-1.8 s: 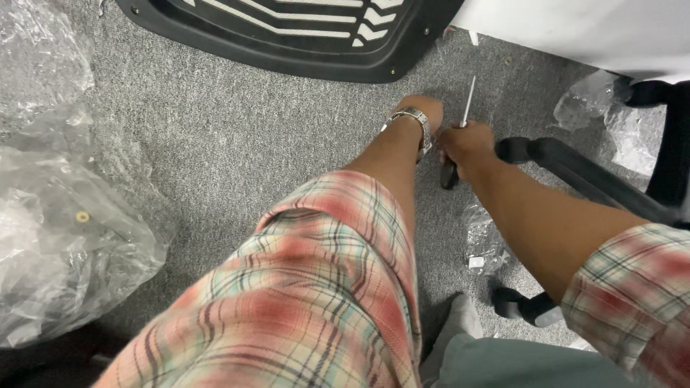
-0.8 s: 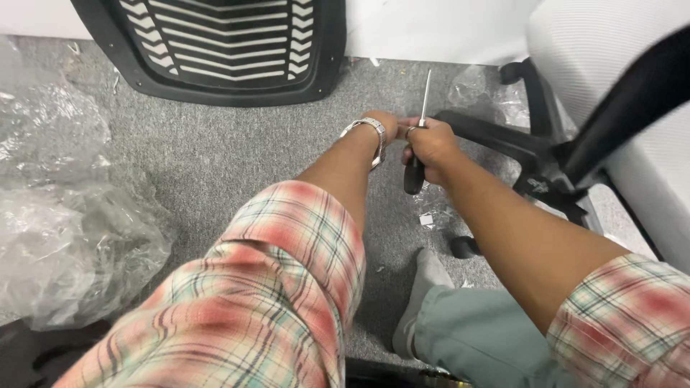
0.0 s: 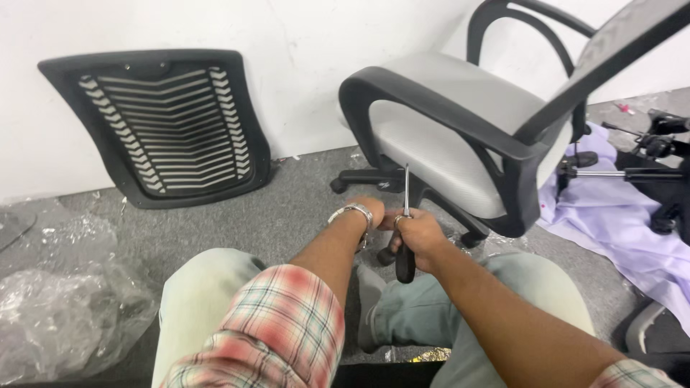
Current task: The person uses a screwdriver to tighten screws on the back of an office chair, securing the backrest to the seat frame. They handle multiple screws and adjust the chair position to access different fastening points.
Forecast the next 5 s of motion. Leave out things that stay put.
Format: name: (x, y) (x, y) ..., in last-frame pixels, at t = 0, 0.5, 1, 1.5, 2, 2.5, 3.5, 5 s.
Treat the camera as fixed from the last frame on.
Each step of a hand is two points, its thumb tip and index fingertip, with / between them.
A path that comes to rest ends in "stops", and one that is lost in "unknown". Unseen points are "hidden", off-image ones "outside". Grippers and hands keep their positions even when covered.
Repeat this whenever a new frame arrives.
black-handled screwdriver: (406, 228) (465, 251) (496, 276) (508, 259) (484, 256) (409, 247) (453, 250) (502, 249)
black office chair with gray seat: (485, 135) (485, 135) (473, 154) (469, 157) (447, 168) (406, 163) (405, 168) (404, 155)
small metal screw: hidden hidden (463, 262) (470, 240) (450, 237) (375, 237) hidden hidden
left hand: (376, 206)/(373, 211) (465, 148)/(450, 166) (470, 164)/(451, 182) (439, 156)/(423, 159) (362, 156)/(357, 164) (290, 177)/(308, 196) (366, 253)/(350, 244) (403, 248)/(402, 254)
right hand: (394, 223)/(383, 218) (456, 239)/(445, 239) (474, 260)/(470, 259) (486, 241)/(483, 241) (451, 247)/(459, 241) (376, 245)/(381, 240) (424, 236)/(427, 245) (481, 231)/(470, 241)

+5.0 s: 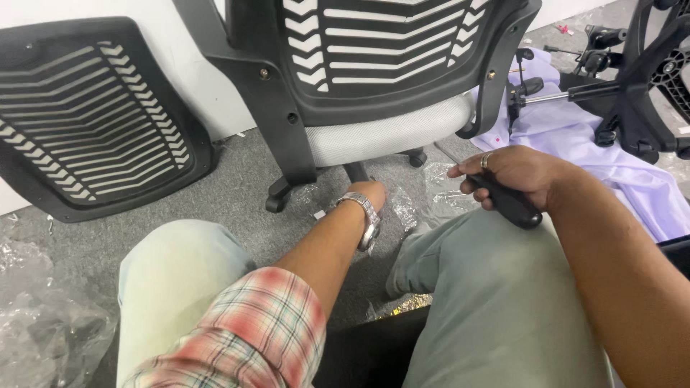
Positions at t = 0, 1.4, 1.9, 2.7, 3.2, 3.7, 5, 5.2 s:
black-handled screwdriver: (487, 183) (442, 206) (443, 210) (438, 197) (436, 196) (433, 195) stops
black office chair with gray seat: (377, 86) (366, 103) stops
left hand: (382, 192)/(383, 199) (405, 204)/(403, 204) (402, 201)/(398, 201) (393, 184)/(383, 194) (385, 182)/(374, 183) (367, 178)/(363, 175) (376, 177)/(370, 174) (381, 178)/(374, 175)
right hand: (465, 166)/(454, 178) (422, 202)/(420, 196) (423, 202)/(422, 196) (424, 189)/(425, 179) (422, 183)/(424, 173) (418, 186)/(418, 173) stops

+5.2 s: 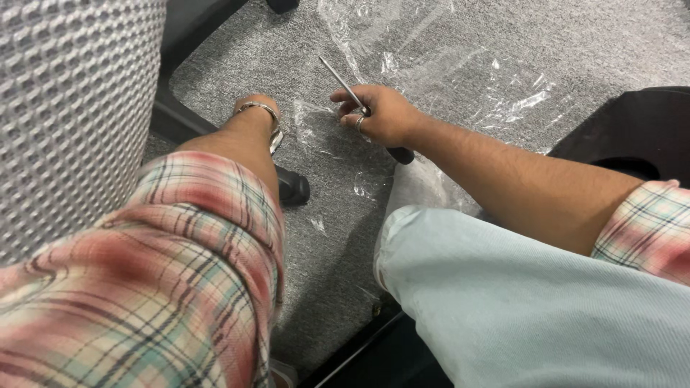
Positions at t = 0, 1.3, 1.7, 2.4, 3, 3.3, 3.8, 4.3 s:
black-handled screwdriver: (372, 117) (400, 127) (408, 108) (348, 166) (163, 292) (162, 267) (145, 273) (125, 292)
black office chair with gray seat: (75, 108) (75, 108) (75, 108) (75, 108) (78, 59) (63, 25) (74, 41) (6, 83)
left hand: (303, 116)/(295, 115) (364, 152)/(352, 145) (300, 183)/(300, 196) (265, 264)/(269, 261) outside/(81, 246) outside/(96, 215) outside/(128, 214) outside/(98, 232)
right hand: (344, 120)/(333, 100) (364, 136)/(365, 140) (384, 138)/(378, 133) (321, 203)/(293, 189) (64, 341)/(93, 277) (77, 308)/(94, 263) (66, 318)/(81, 277) (40, 342)/(74, 305)

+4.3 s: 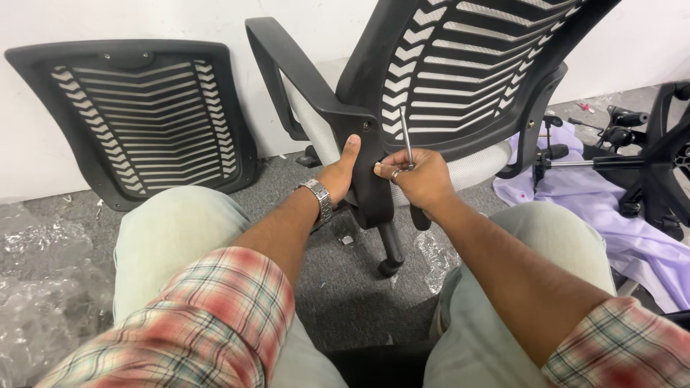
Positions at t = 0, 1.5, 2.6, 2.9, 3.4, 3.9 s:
black-handled screwdriver: (413, 175) (405, 191) (388, 217) (385, 209) (391, 203) (383, 213)
black office chair with gray seat: (415, 119) (419, 125) (406, 119) (400, 121) stops
left hand: (354, 135)/(348, 164) (342, 144)/(331, 182) (327, 142)/(315, 173) (325, 140)/(314, 171) (335, 151)/(320, 174) (335, 158)/(311, 173)
right hand: (377, 169)/(384, 170) (385, 155)/(385, 174) (391, 236)/(386, 196) (388, 233)/(389, 189) (389, 229)/(390, 194) (393, 209)/(379, 207)

